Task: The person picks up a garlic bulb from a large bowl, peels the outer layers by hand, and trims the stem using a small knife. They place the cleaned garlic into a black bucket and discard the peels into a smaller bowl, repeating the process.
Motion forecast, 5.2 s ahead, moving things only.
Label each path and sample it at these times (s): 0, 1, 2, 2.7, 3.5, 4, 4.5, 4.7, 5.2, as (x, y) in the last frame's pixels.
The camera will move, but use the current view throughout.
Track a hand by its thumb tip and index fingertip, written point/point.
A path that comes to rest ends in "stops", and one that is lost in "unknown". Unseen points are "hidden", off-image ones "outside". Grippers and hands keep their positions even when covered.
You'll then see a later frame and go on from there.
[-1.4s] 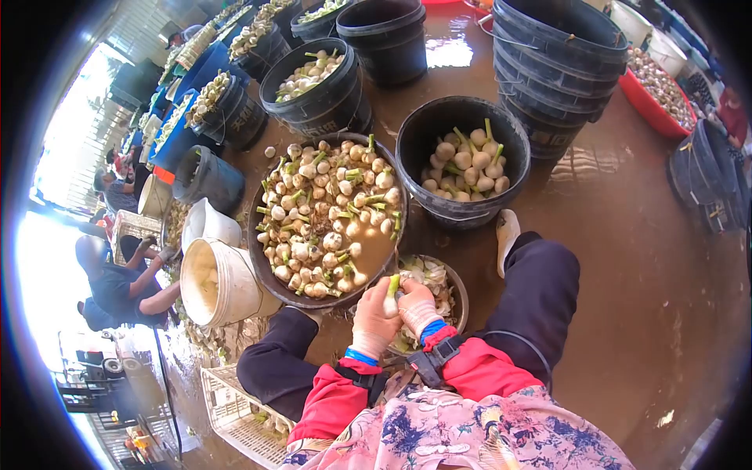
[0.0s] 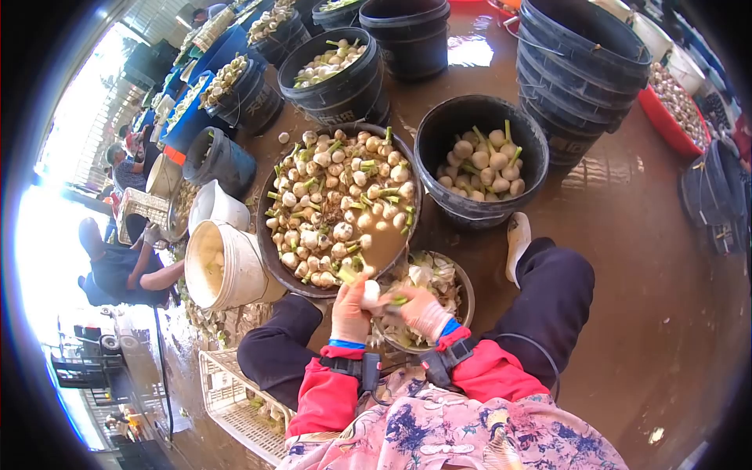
white garlic bulb with green stem: (369, 291) (383, 306) (380, 320) (380, 301) (444, 231) (448, 230) (452, 229) (437, 221) (405, 289)
small metal knife: (385, 302) (397, 291) (387, 300) (413, 279) (497, 258) (501, 234) (495, 234) (467, 252) (418, 287)
left hand: (362, 286)/(364, 275) (396, 303)/(386, 305) (354, 301)/(371, 278) (366, 294)/(368, 284) (388, 281)/(389, 277) (454, 246)/(451, 238) (449, 233)/(455, 235) (415, 234)/(435, 240) (413, 290)/(412, 299)
right hand: (387, 309)/(386, 300) (395, 292)/(388, 281) (380, 307)/(370, 282) (419, 264)/(416, 253) (506, 249)/(505, 243) (507, 230)/(490, 233) (498, 228)/(489, 227) (464, 247)/(469, 233) (419, 287)/(409, 271)

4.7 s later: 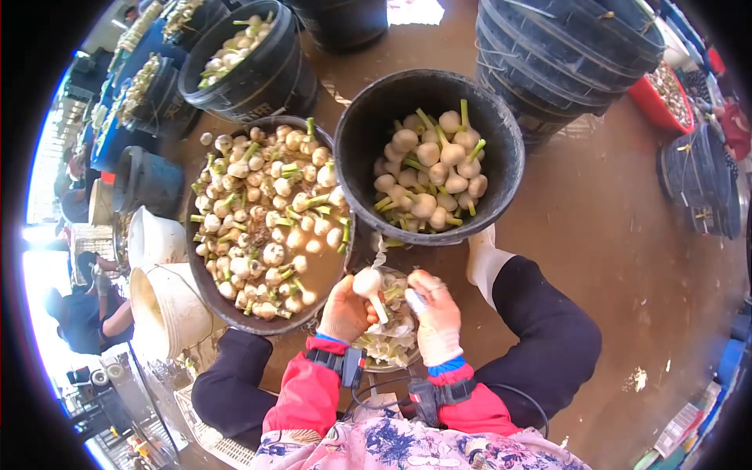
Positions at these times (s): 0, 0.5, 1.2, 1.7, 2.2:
white garlic bulb with green stem: (368, 283) (335, 395) (325, 415) (329, 444) (318, 421)
small metal knife: (415, 301) (359, 352) (350, 380) (371, 333) (365, 353)
left hand: (348, 277)/(375, 277) (352, 362)/(354, 363) (324, 377)/(347, 379) (345, 420)/(342, 374) (328, 404)/(330, 364)
right hand: (411, 295)/(416, 275) (360, 350)/(345, 336) (349, 376)/(332, 363) (382, 334)/(376, 320) (366, 353)/(355, 343)

